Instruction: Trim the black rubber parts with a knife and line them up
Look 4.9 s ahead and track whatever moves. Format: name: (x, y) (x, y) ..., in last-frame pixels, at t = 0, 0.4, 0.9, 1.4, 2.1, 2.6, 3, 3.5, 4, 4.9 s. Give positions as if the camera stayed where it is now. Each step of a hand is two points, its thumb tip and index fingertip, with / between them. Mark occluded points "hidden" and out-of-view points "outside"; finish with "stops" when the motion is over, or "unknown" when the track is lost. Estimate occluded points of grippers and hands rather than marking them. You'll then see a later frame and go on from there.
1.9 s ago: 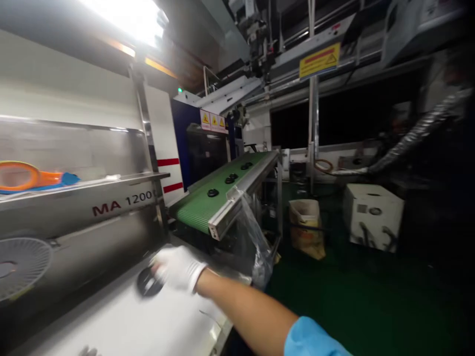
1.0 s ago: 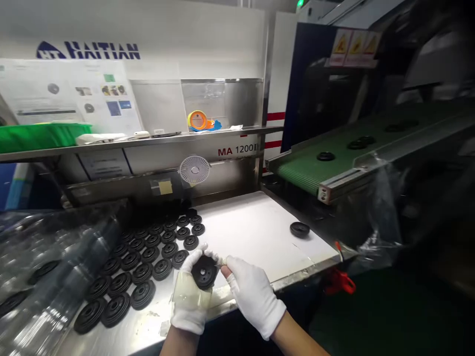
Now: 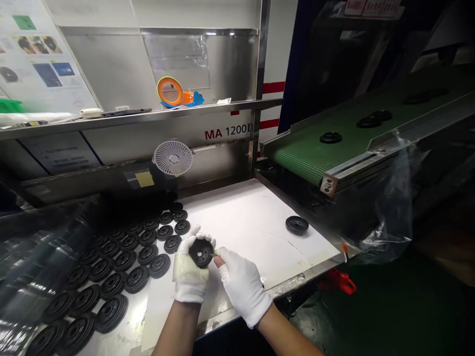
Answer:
black round rubber part: (201, 253) (184, 257) (184, 258) (183, 261) (185, 260) (184, 260) (184, 264) (186, 261) (190, 262) (191, 262)
white utility knife: (215, 256) (194, 269) (197, 265) (199, 265) (194, 273) (193, 272) (196, 272) (198, 268) (203, 268) (199, 277)
left hand: (196, 234)/(195, 226) (178, 241)/(174, 235) (179, 239)/(179, 235) (178, 245)/(181, 236) (181, 243)/(180, 239) (181, 242)/(180, 239) (181, 246)/(181, 240) (182, 243)/(183, 239) (185, 246)/(188, 238) (185, 247)/(189, 239)
right hand: (218, 258)/(220, 264) (197, 271)/(201, 279) (200, 266)/(203, 270) (200, 267)/(203, 272) (196, 276)/(198, 282) (195, 274)/(198, 281) (198, 275)/(200, 280) (202, 271)/(203, 274) (206, 271)/(206, 273) (204, 277)/(205, 285)

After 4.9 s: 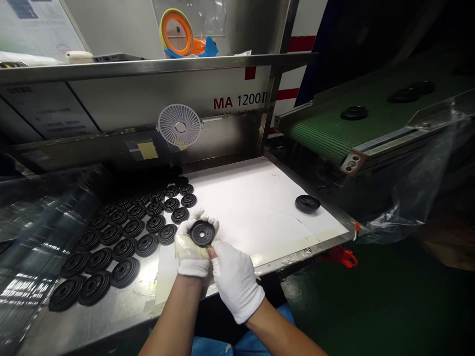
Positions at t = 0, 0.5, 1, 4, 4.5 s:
black round rubber part: (202, 233) (204, 230) (212, 236) (199, 204) (199, 204)
black round rubber part: (307, 203) (307, 203) (307, 203) (202, 241) (199, 240)
white utility knife: (210, 247) (248, 232) hidden (223, 242) (212, 240)
left hand: (196, 219)/(199, 212) (203, 215)/(203, 207) (210, 216)/(214, 210) (196, 227)/(193, 214) (189, 220)/(189, 213)
right hand: (216, 248)/(216, 255) (252, 231)/(240, 241) unknown

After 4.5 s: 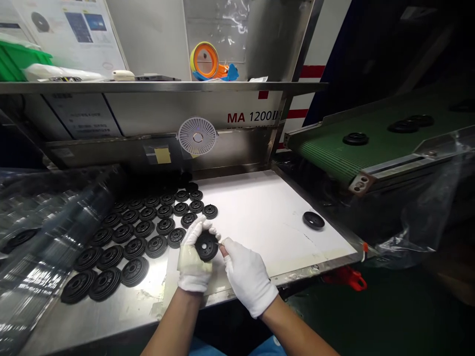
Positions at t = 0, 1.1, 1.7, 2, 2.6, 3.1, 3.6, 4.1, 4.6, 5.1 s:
black round rubber part: (206, 246) (201, 239) (207, 236) (205, 235) (206, 237) (207, 238) (206, 238) stops
right hand: (225, 247)/(224, 253) (216, 249)/(217, 256) (218, 248)/(219, 254) (221, 246)/(222, 252) (220, 249)/(220, 254) (220, 251)/(220, 258) (222, 250)/(221, 257) (222, 251)/(222, 257) stops

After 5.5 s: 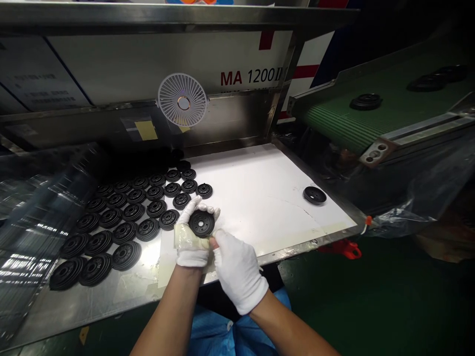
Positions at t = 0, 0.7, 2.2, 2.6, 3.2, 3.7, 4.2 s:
black round rubber part: (201, 222) (202, 225) (212, 227) (219, 236) (216, 239) stops
white utility knife: (212, 237) (216, 233) hidden (280, 235) (280, 248) (280, 250) (274, 252)
left hand: (196, 203)/(198, 199) (197, 206)/(204, 197) (213, 206)/(212, 197) (212, 212)/(223, 203) (208, 213)/(219, 205) (207, 214)/(217, 206) (204, 214)/(213, 205)

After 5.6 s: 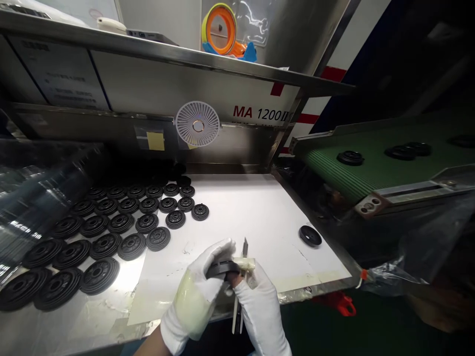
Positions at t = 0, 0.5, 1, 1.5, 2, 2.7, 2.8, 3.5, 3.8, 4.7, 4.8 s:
black round rubber part: (222, 269) (213, 240) (206, 217) (201, 198) stops
black round rubber part: (350, 157) (339, 163) (327, 169) (201, 260) (196, 273) (193, 268) stops
white utility knife: (240, 287) (341, 145) (347, 159) (211, 241) (216, 276) (212, 276) (208, 281) (210, 277) (205, 283) (204, 286) (207, 283)
right hand: (233, 271)/(230, 260) (342, 148)/(342, 149) (345, 160)/(335, 165) (213, 247)/(208, 243) (220, 280)/(217, 288) (215, 281)/(214, 290) (213, 284)/(212, 292) (214, 281)/(212, 286) (208, 288)/(206, 293) stops

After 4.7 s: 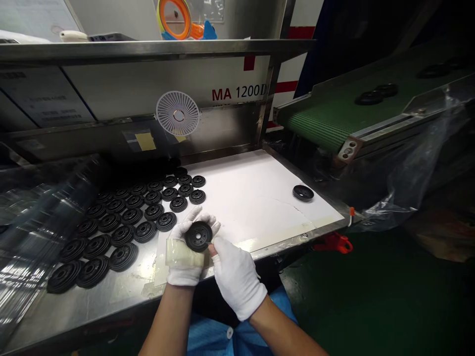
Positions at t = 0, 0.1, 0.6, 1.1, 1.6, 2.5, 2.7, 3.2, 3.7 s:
right hand: (213, 247)/(214, 253) (214, 247)/(214, 252) (215, 247)/(217, 252) (213, 250)/(214, 256) (214, 249)/(215, 255) (210, 253)/(210, 258) (213, 251)/(213, 257) (212, 254)/(211, 261) (211, 254)/(211, 266)

